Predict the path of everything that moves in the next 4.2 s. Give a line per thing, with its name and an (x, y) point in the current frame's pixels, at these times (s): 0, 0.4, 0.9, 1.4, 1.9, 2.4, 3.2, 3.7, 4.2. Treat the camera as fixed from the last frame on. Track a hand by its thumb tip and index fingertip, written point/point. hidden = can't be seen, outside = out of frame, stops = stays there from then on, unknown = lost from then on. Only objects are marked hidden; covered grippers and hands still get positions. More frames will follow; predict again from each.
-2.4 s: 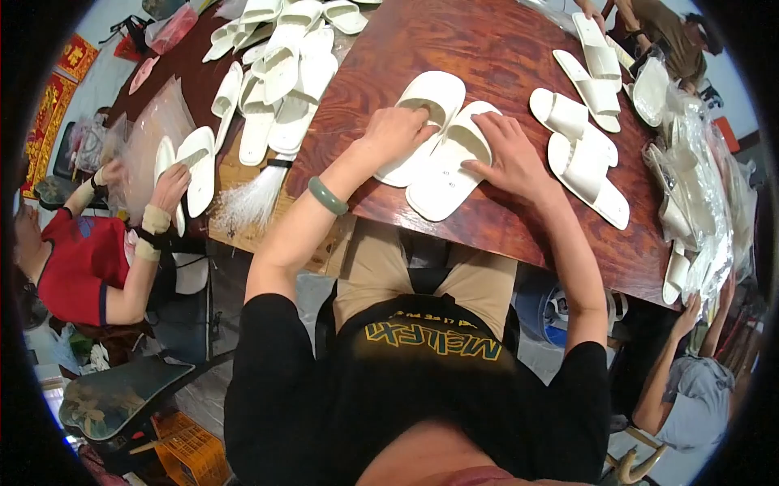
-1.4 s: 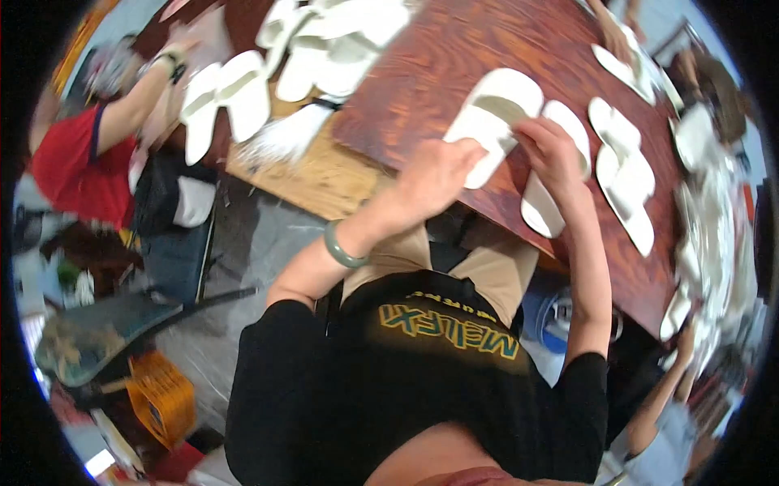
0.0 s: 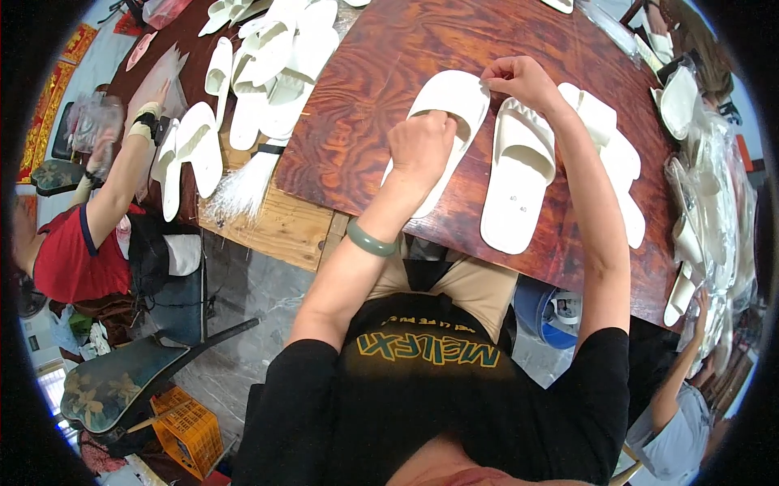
white slide slipper: (438, 136) (430, 133) (431, 135) (446, 140) (445, 143) (444, 144) (441, 155) stops
thin plastic loop tie: hidden (458, 75) (456, 60) (460, 71) (448, 89) (436, 122) (503, 159) (509, 128) (515, 95)
left hand: (451, 119)/(441, 128) (443, 115)/(433, 128) (447, 118)/(437, 127) (474, 96)/(472, 98) (473, 71)/(477, 80) (475, 65)/(477, 80) (518, 115)/(510, 112) (524, 132)/(526, 131) (516, 74)/(518, 81)
right hand: (488, 85)/(486, 84) (465, 82)/(458, 76) (466, 50)/(463, 44) (465, 72)/(460, 61) (471, 97)/(455, 79) (435, 137)/(419, 115) (517, 202)/(521, 220) (525, 168)/(529, 182) (541, 158)/(550, 164)

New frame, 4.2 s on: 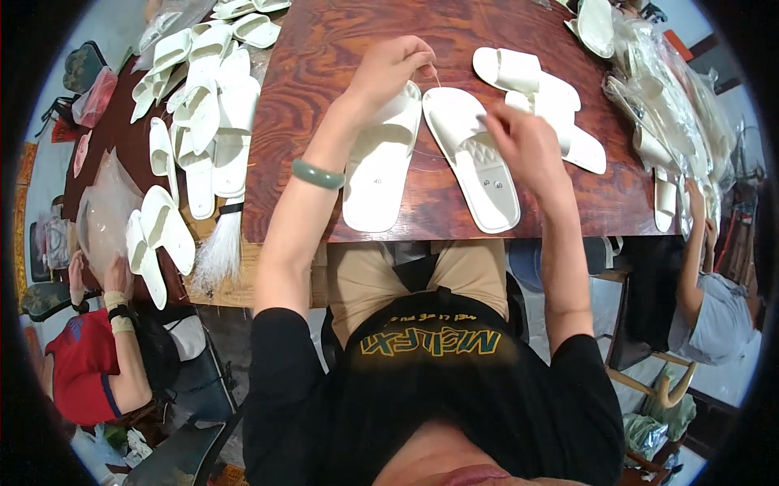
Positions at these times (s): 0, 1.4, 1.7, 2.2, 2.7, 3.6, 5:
thin plastic loop tie: (435, 78) (417, 72) (417, 74) (418, 79) (417, 77) (417, 77) hidden
left hand: (428, 58)/(433, 64) (405, 73)/(408, 69) (406, 78)/(404, 71) (409, 81)/(406, 74) (406, 76)/(407, 69) (409, 76)/(412, 75) (275, 25)/(278, 21)
right hand: (478, 126)/(489, 128) (433, 76)/(431, 68) (430, 80)/(431, 74) (427, 85)/(432, 82) (431, 82)/(431, 77) (429, 82)/(429, 77) (456, 56)/(453, 52)

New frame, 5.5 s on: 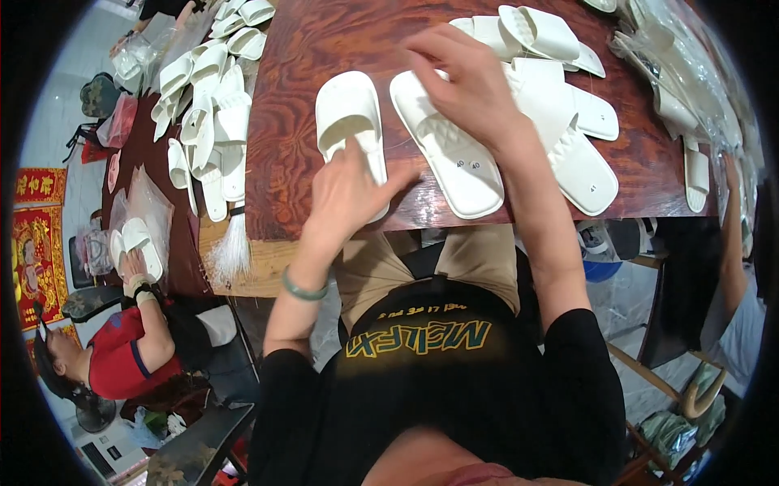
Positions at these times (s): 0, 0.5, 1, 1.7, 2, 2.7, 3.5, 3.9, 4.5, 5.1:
white slide slipper: (353, 140) (289, 131) (176, 151) (161, 194) stops
white slide slipper: (447, 143) (367, 140) (206, 163) (195, 199) stops
white slide slipper: (561, 140) (550, 131) (543, 117) (465, 83) (396, 152) (362, 149) stops
white slide slipper: (548, 36) (548, 36) (548, 36) (518, 53) (457, 122) (436, 141) stops
left hand: (410, 174)/(350, 150) (335, 114)/(340, 107) (178, 152)/(179, 149) (321, 193)/(306, 159) (387, 161)/(362, 154) (347, 201)/(319, 155) (336, 195)/(296, 156) (334, 194)/(348, 169) (354, 136)/(351, 141) (356, 134)/(353, 134)
right hand: (414, 57)/(411, 45) (571, 140)/(579, 94) (569, 104)/(562, 87) (495, 38)/(490, 19) (423, 107)/(428, 76) (358, 193)/(354, 186) (358, 207)/(353, 192) (355, 192)/(357, 189) (406, 96)/(409, 88) (351, 75)/(367, 77)

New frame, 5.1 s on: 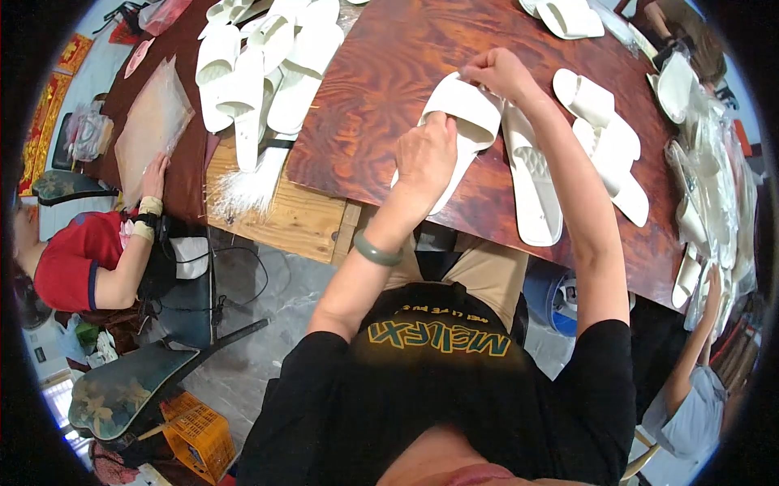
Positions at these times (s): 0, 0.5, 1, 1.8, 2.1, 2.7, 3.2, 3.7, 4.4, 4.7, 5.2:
thin plastic loop tie: hidden (475, 84) (487, 120) (490, 165) (514, 162) hidden hidden hidden (523, 63) (523, 63) (521, 71)
left hand: (450, 124)/(443, 122) (479, 98)/(481, 102) (470, 84)/(457, 97) (469, 61)/(469, 72) (519, 74)/(517, 86) (537, 108)/(534, 113) (538, 102)/(537, 103) (515, 66)/(515, 69) (488, 47)/(492, 52) (501, 57)/(506, 59) (511, 64)/(514, 70)
right hand: (461, 68)/(470, 76) (475, 70)/(471, 66) (500, 139)/(499, 135) (498, 207)/(489, 192) (544, 201)/(536, 205) (539, 152)/(542, 160) (533, 154)/(538, 154) (522, 88)/(516, 82) (530, 84)/(523, 80) (532, 81)/(529, 74) (526, 84)/(527, 80)

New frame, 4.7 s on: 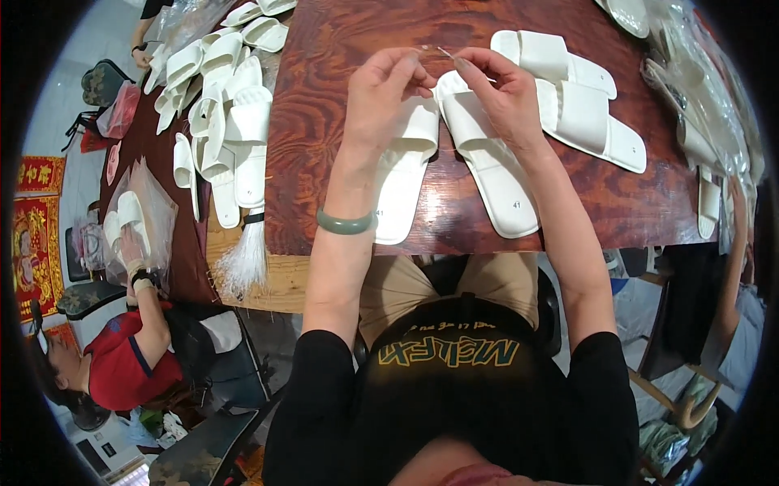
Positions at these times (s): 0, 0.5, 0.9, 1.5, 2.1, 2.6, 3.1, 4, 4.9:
white slide slipper: (403, 168) (403, 168) (403, 168) (403, 168) (403, 168) (403, 168) (403, 168) (403, 168) (288, 138)
white slide slipper: (487, 156) (487, 156) (487, 156) (487, 156) (487, 156) (487, 156) (487, 156) (487, 156) (336, 156)
thin plastic loop tie: (441, 51) (441, 61) (445, 66) (446, 68) (445, 68) (447, 69) (447, 68) hidden hidden
left hand: (413, 56)/(422, 54) (426, 60)/(435, 62) (434, 67)/(442, 70) (435, 68)/(441, 69) (437, 68)/(443, 70) (438, 69)/(445, 69) (438, 71)/(444, 73) (321, 224)/(312, 193) (308, 124)/(310, 118)
right hand: (459, 66)/(454, 59) (453, 73)/(454, 67) (453, 73)/(454, 69) (452, 75)/(453, 72) (452, 75)/(453, 72) (455, 73)/(452, 72) (455, 75)/(454, 74) (477, 78)/(474, 75) (465, 65)/(467, 51)

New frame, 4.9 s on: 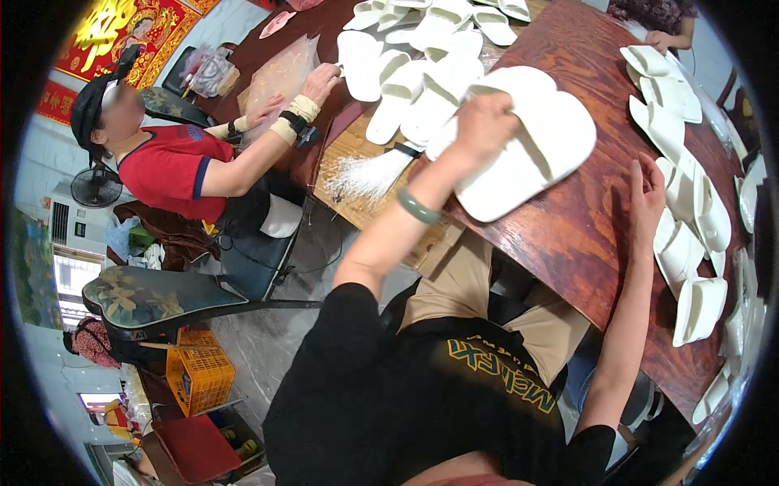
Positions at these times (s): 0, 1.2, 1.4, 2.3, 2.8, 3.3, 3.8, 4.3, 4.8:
white slide slipper: (487, 115) (385, 54) stops
white slide slipper: (531, 156) (440, 73) stops
white slide slipper: (699, 310) (699, 310) (694, 301) (553, 194) (546, 180) (546, 180) (546, 180) (550, 187) (547, 181)
white slide slipper: (708, 219) (708, 219) (705, 212) (603, 247) (603, 231) stops
thin plastic loop tie: hidden hidden hidden hidden (527, 274) (538, 245) (551, 219) (547, 212) (542, 203)
left hand: (510, 118)/(512, 115) (417, 42)/(415, 39) (376, 32)/(381, 26) (549, 170)/(541, 161) (556, 222)/(585, 197) (505, 284)/(515, 296) (539, 188)/(526, 195) (557, 182)/(545, 184) (520, 225)/(514, 222)
right hand: (634, 165)/(639, 156) (703, 289)/(717, 250) (702, 261)/(703, 243) (603, 223)/(598, 209) (529, 272)/(518, 270) (553, 210)/(527, 211) (579, 218)/(563, 228) (539, 106)/(544, 109) (570, 204)/(556, 191)

